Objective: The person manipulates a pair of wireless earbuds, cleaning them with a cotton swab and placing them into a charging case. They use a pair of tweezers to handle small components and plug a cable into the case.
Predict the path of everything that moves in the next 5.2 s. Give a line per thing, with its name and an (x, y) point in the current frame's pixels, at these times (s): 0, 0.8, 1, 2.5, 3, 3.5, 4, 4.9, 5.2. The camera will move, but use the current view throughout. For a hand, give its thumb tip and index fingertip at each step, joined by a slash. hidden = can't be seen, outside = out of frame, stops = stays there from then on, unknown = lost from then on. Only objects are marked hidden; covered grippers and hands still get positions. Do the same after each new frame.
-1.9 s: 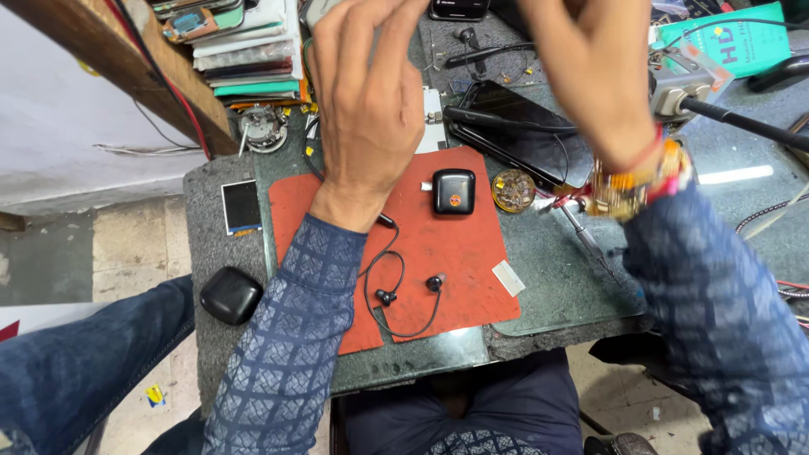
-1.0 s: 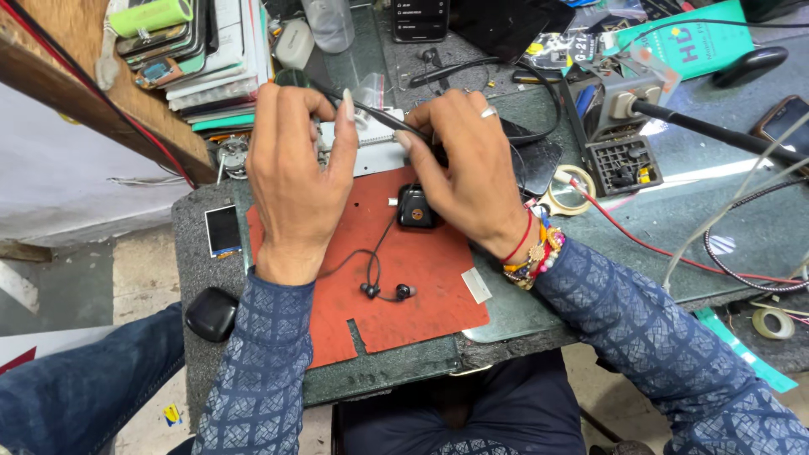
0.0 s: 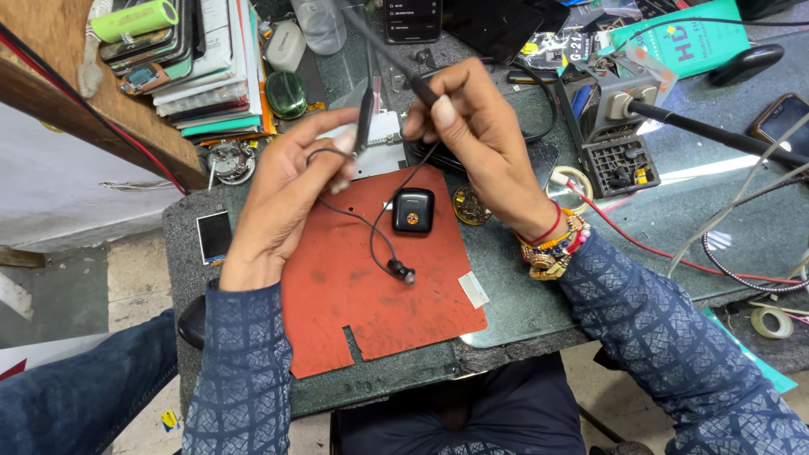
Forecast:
black neckband earphones: (365, 116) (344, 144) (346, 149) (350, 165) (357, 175) stops
left hand: (346, 148)/(361, 112) (320, 131)/(322, 95) (324, 131)/(319, 106) (330, 139)/(320, 123) (335, 141)/(331, 129) (339, 144)/(336, 132) (336, 143)/(330, 133) (339, 142)/(337, 132) (339, 144)/(340, 134)
right hand: (440, 105)/(436, 102) (446, 94)/(432, 94) (444, 95)/(431, 95) (392, 201)/(385, 195) (396, 211)/(391, 204) (395, 213)/(390, 206) (394, 215)/(390, 204) (397, 215)/(394, 206) (400, 216)/(395, 209)

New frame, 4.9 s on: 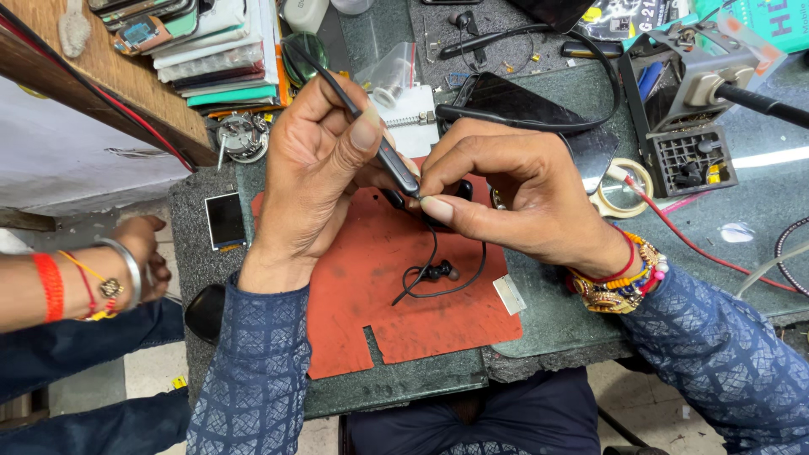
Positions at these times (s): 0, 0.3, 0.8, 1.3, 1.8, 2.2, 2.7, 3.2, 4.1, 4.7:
black neckband earphones: (393, 163) (395, 165) (392, 166) (387, 169) (307, 153) (306, 152) (296, 140) (296, 139) (366, 155) (360, 144)
left hand: (370, 123)/(366, 109) (369, 125)/(370, 111) (367, 124)/(367, 113) (365, 128)/(367, 118) (296, 94)/(329, 106) (296, 88)/(334, 101) (279, 82)/(329, 98) (282, 83)/(331, 100) (427, 176)/(414, 147) (356, 114)/(362, 112)
right hand: (434, 212)/(431, 201) (437, 214)/(431, 205) (430, 212)/(428, 202) (421, 209)/(419, 199) (432, 226)/(434, 230) (425, 279)/(420, 247) (442, 287)/(421, 259) (447, 271)/(426, 244) (471, 188)/(483, 163) (458, 226)/(453, 189)

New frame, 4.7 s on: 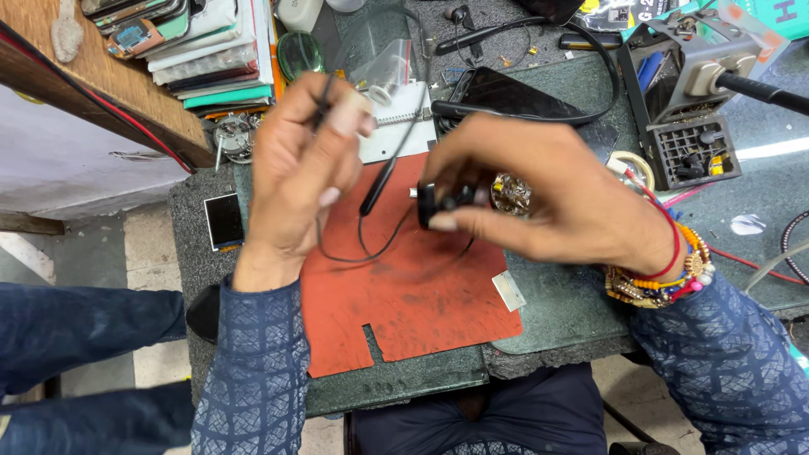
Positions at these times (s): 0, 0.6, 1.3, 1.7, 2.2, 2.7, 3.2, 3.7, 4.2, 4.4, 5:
black neckband earphones: (348, 145) (318, 167) (354, 137) (354, 149) (352, 134) (352, 135) (349, 142) (356, 149) (339, 136) (304, 133) (325, 143)
left hand: (343, 115)/(351, 113) (282, 77)/(322, 106) (381, 154)/(386, 142) (405, 174)/(396, 152) (367, 116)/(361, 126) (380, 124)/(374, 134) (398, 137)/(389, 140) (405, 151)/(397, 152) (276, 73)/(332, 96) (262, 72)/(317, 84) (370, 111)/(363, 109)
right hand: (448, 225)/(442, 188) (372, 321)/(355, 275) (438, 183)/(431, 157) (443, 176)/(429, 138) (443, 161)/(441, 139) (444, 162)/(438, 145) (444, 169)/(437, 148) (440, 176)/(430, 162) (419, 264)/(403, 251) (424, 198)/(414, 188) (412, 205)/(408, 167)

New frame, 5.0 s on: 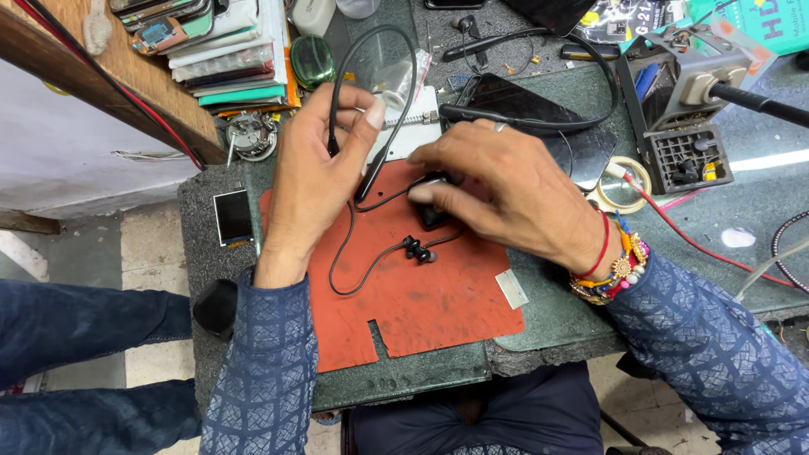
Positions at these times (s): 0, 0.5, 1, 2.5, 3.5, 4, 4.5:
black neckband earphones: (335, 142) (371, 156) (376, 145) (422, 122) (535, 68) (538, 60) (398, 244)
black case with orange sticker: (434, 202) (430, 196) (446, 151) hidden (456, 172) stops
left hand: (381, 111)/(373, 110) (393, 160)/(378, 134) (363, 114)/(379, 106) (421, 167)/(451, 132) (430, 184)/(433, 165) (417, 228)/(413, 213) (359, 267)/(339, 259)
right hand: (420, 203)/(417, 166) (420, 229)/(424, 170) (435, 181)/(439, 131) (416, 205)/(418, 182) (566, 63)/(587, 33) (526, 88)/(554, 28) (420, 317)/(392, 262)

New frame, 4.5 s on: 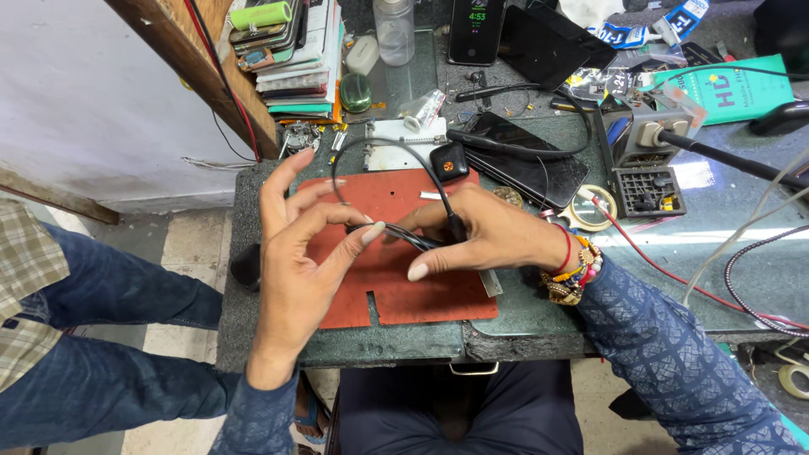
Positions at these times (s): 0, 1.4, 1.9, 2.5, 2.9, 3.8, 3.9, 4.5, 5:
black neckband earphones: (404, 234) (313, 184) (303, 153) stops
rounded black earbud charging case: (247, 265) (247, 265) (247, 265) (352, 213) (438, 143) (439, 160) (447, 145) (445, 146) (438, 151)
left hand: (374, 235)/(361, 226) (308, 137)/(295, 99) (260, 245)/(226, 217) (369, 243)/(348, 178) (429, 145)/(430, 116) (401, 136)/(390, 129) (427, 155)/(404, 139) (434, 161)/(428, 140) (402, 142)/(408, 129)
right hand: (414, 280)/(398, 244) (412, 205)/(413, 165) (425, 177)/(425, 155) (423, 187)/(417, 155) (445, 165)/(457, 133) (447, 187)/(461, 147) (456, 177)/(472, 139) (460, 179)/(461, 145) (439, 183)/(456, 144)

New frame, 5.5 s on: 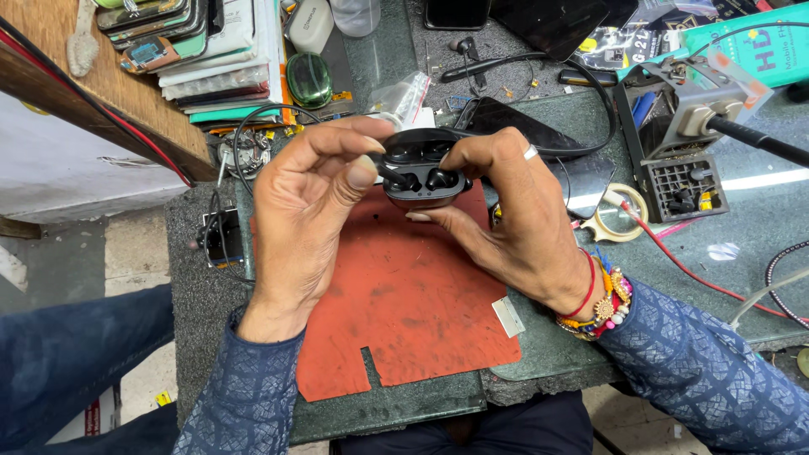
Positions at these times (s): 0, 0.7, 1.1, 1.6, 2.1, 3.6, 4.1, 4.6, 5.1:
rounded black earbud charging case: (425, 169) (420, 168) (419, 169) (421, 170) (423, 166) (430, 156) (429, 157) (429, 155) (425, 150)
black wireless earbud: (394, 177) (384, 172) (384, 175) (401, 173) (417, 169) stops
black wireless earbud: (441, 179) (441, 179) (441, 179) (441, 179) (441, 179) (481, 156) (478, 160) (477, 160) (486, 151)
left hand: (370, 168)/(372, 156) (362, 160)/(362, 136) (367, 163)/(367, 145) (402, 187)/(394, 158) (421, 198)/(399, 152) (429, 196)/(424, 146) (429, 199)/(426, 147) (426, 198)/(423, 148) (413, 188)/(415, 144)
right hand: (423, 214)/(454, 160) (417, 217)/(450, 153) (415, 220)/(448, 155) (416, 219)/(447, 158) (423, 210)/(457, 152) (501, 146)/(481, 136) (497, 151)/(474, 142) (495, 153)/(472, 137) (507, 142)/(481, 134)

